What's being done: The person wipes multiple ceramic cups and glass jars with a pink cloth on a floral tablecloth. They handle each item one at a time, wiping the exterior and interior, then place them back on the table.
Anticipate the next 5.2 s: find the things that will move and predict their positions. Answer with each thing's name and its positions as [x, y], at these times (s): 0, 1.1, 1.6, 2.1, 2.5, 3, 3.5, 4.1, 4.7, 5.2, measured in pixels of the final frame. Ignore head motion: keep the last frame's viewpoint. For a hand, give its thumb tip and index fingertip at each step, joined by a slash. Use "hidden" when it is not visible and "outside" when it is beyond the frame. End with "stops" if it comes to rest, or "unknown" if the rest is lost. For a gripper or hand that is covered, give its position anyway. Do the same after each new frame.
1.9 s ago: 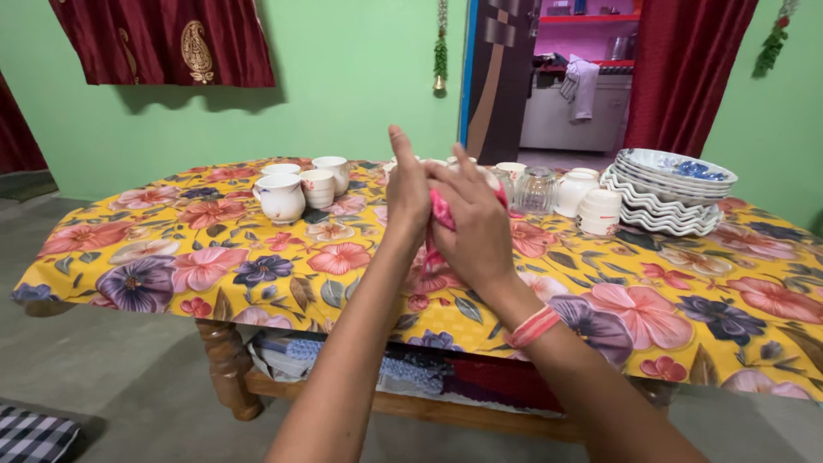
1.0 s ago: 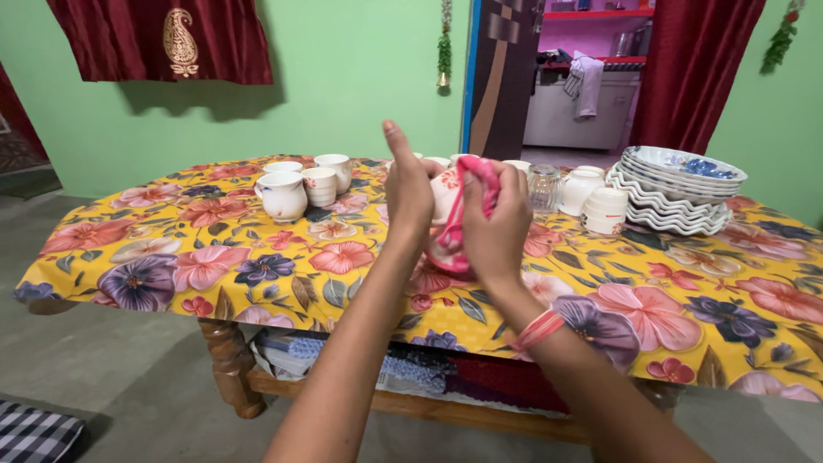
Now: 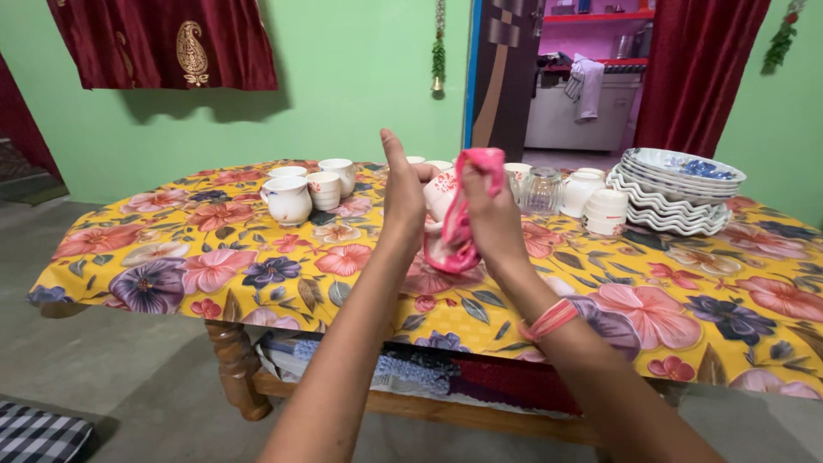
pink patterned cloth: [462, 216] [458, 222] [449, 225] [460, 234] [450, 221] [478, 249] [458, 231] [466, 234] [454, 223] [459, 228]
cream ribbed cup with flower prints: [440, 195] [432, 200] [436, 201] [440, 202] [446, 205] [454, 210] [456, 178] [430, 216] [420, 190] [422, 194]
left hand: [385, 134]/[439, 192] [389, 138]/[439, 195] [395, 128]/[444, 190] [398, 143]/[454, 188] [423, 133]/[430, 201] [433, 145]/[468, 207] [435, 143]/[431, 188] [440, 166]/[452, 183] [400, 166]/[425, 154] [397, 160]/[420, 162]
right hand: [469, 167]/[468, 180] [442, 190]/[442, 193] [428, 202]/[437, 183] [450, 197]/[444, 194] [432, 220]/[460, 165] [459, 227]/[443, 193] [435, 205]/[447, 179] [449, 184]/[440, 195] [445, 214]/[453, 160] [443, 191]/[440, 178]

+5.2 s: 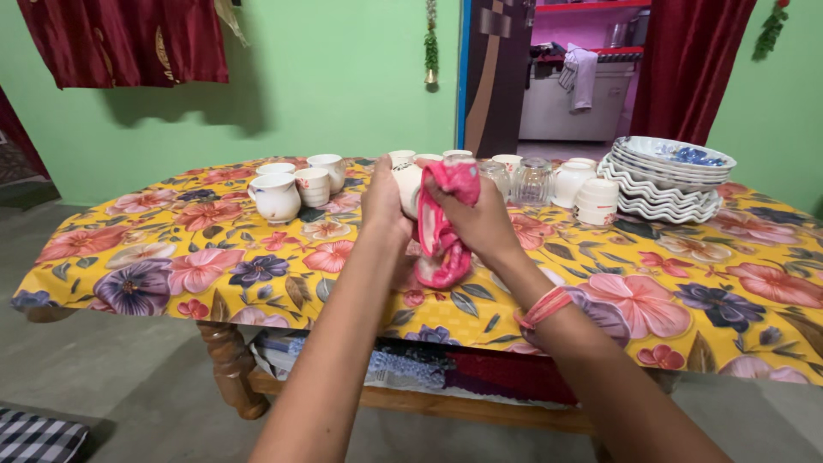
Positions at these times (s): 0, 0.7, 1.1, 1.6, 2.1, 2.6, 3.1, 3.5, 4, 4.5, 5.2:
pink patterned cloth: [444, 221] [448, 221] [465, 229] [474, 217] [486, 203] [496, 185] [442, 223] [420, 242] [426, 231] stops
cream ribbed cup with flower prints: [409, 188] [422, 194] [435, 200] [447, 203] [416, 188] [419, 182] [418, 176] [425, 182] [437, 165] [432, 168] [418, 175]
left hand: [382, 154]/[406, 156] [414, 159]/[443, 161] [428, 155]/[449, 158] [452, 150]/[478, 204] [419, 148]/[423, 171] [407, 158]/[425, 164] [408, 132]/[421, 167] [419, 150]/[423, 161] [418, 139]/[431, 147] [420, 139]/[432, 148] [386, 113]/[430, 135]
right hand: [426, 183]/[424, 171] [433, 178]/[445, 182] [464, 157]/[448, 174] [482, 147]/[481, 173] [499, 165]/[506, 170] [490, 166]/[522, 148] [445, 187]/[444, 169] [430, 226]/[433, 205] [442, 188]/[432, 181] [441, 199]/[429, 181] [429, 213]/[418, 196]

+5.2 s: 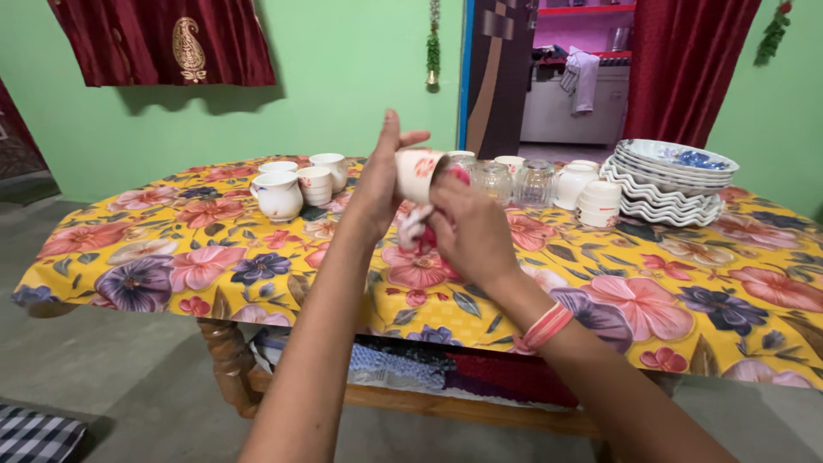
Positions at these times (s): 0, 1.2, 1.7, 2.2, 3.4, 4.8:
pink patterned cloth: [422, 231] [432, 252] [468, 196] [427, 259] [446, 230] [444, 243]
cream ribbed cup with flower prints: [419, 175] [435, 170] [414, 185] [427, 187] [435, 180] [454, 163]
left hand: [387, 113]/[431, 135] [398, 128]/[433, 144] [413, 134]/[426, 166] [415, 156]/[428, 162] [423, 152]/[435, 146] [435, 140]/[443, 175]
right hand: [430, 213]/[419, 196] [421, 198]/[417, 184] [433, 223]/[412, 203] [415, 214]/[419, 189] [448, 193]/[435, 193] [447, 188]/[449, 171]

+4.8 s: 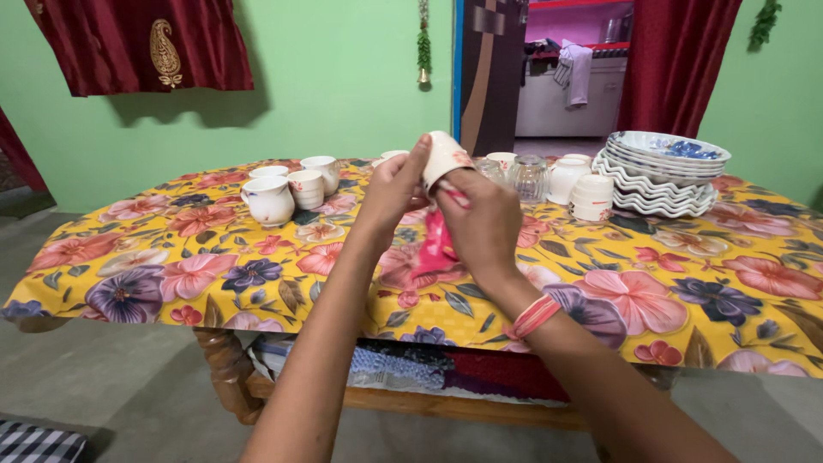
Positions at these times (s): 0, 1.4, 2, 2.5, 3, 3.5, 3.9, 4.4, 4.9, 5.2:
pink patterned cloth: [436, 242] [440, 201] [467, 201] [460, 185] [430, 206] [442, 207] [466, 200] [472, 192] [480, 181] [413, 174]
cream ribbed cup with flower prints: [445, 161] [432, 161] [403, 148] [430, 173] [424, 175] [419, 176] [438, 168] [437, 167] [429, 175] [441, 175]
left hand: [425, 138]/[434, 173] [434, 147]/[450, 164] [418, 154]/[403, 138] [448, 190]/[434, 150] [424, 181]/[437, 145] [440, 187]/[428, 150] [428, 190]/[401, 117] [435, 184]/[421, 151] [424, 157]/[421, 166] [414, 178]/[419, 185]
right hand: [438, 186]/[439, 169] [459, 175]/[464, 114] [463, 168]/[476, 162] [460, 156]/[475, 144] [440, 186]/[437, 157] [448, 158]/[446, 147] [479, 167]/[476, 148] [487, 153]/[479, 145] [500, 150]/[506, 126] [421, 192]/[418, 153]

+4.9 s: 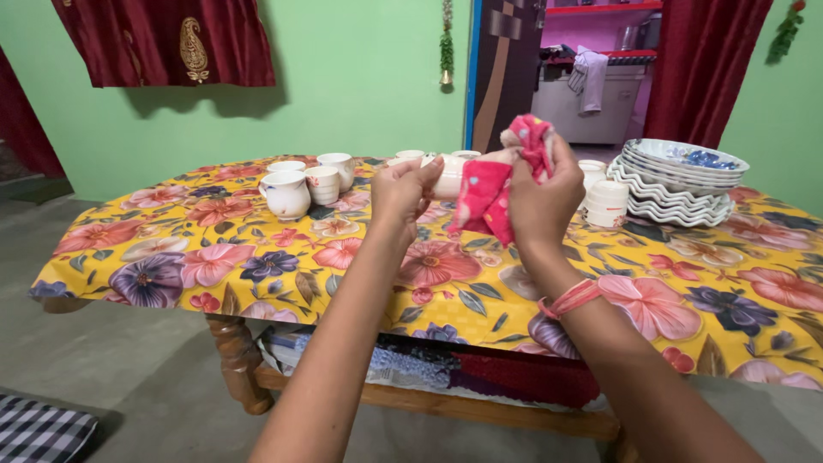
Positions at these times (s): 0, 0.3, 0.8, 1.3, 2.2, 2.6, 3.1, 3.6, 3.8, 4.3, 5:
pink patterned cloth: [498, 183] [433, 174] [489, 220] [493, 219] [449, 247] [411, 282] [366, 268] [370, 247] [406, 231] [408, 224] [437, 232]
cream ribbed cup with flower prints: [446, 176] [459, 176] [482, 177] [457, 182] [392, 208] [335, 206] [326, 202] [314, 196] [306, 198] [305, 197] [313, 205]
left hand: [442, 158]/[438, 166] [431, 178]/[436, 186] [475, 178]/[481, 182] [442, 157]/[448, 160] [401, 196]/[393, 193] [341, 202]/[334, 193] [321, 208]/[311, 197] [319, 211]/[308, 177] [330, 203]/[320, 189] [337, 200]/[323, 189] [386, 171]/[391, 190]
right hand: [520, 153]/[526, 129] [441, 191]/[438, 153] [509, 164]/[504, 183] [499, 168]/[488, 167] [448, 199]/[452, 190] [372, 257]/[370, 233] [347, 242]/[338, 207] [354, 207]/[361, 194] [393, 203]/[394, 191] [394, 203]/[388, 192] [419, 188]/[409, 178]

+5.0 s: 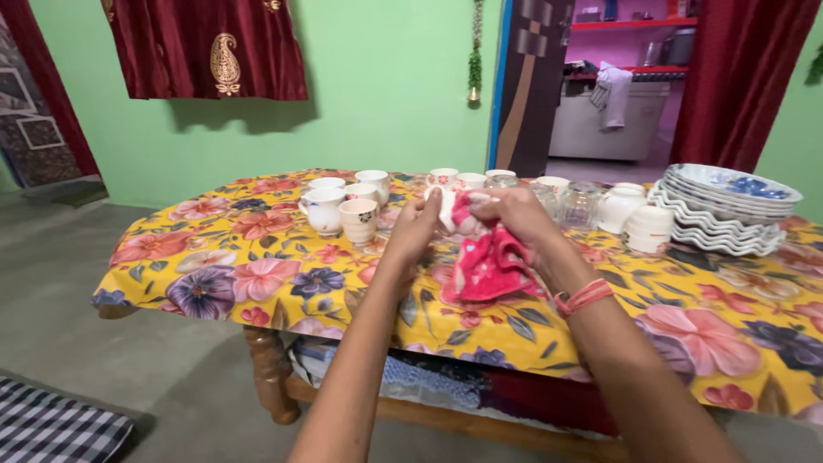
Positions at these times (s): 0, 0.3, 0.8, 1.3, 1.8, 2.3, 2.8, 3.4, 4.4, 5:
pink patterned cloth: [489, 255] [527, 264] [507, 254] [494, 280] [484, 274] [495, 278] [514, 279] [523, 255] [515, 261] [535, 254]
white cup with flower prints: [445, 208] [465, 207] [464, 206] [469, 220] [472, 212] [482, 220] [474, 222] [492, 212] [499, 199] [493, 210]
left hand: [437, 193]/[439, 211] [456, 184]/[473, 201] [453, 172]/[483, 212] [471, 186]/[481, 213] [469, 176]/[483, 198] [477, 184]/[478, 221] [447, 176]/[491, 215] [482, 191]/[496, 205] [485, 178]/[501, 203] [497, 203]/[502, 203]
right hand: [473, 211]/[461, 200] [522, 207]/[509, 190] [502, 223]/[501, 196] [482, 254]/[482, 225] [475, 245]/[480, 219] [484, 244]/[486, 219] [503, 254]/[496, 237] [509, 220]/[495, 218] [517, 220]/[508, 215] [526, 211]/[510, 212]

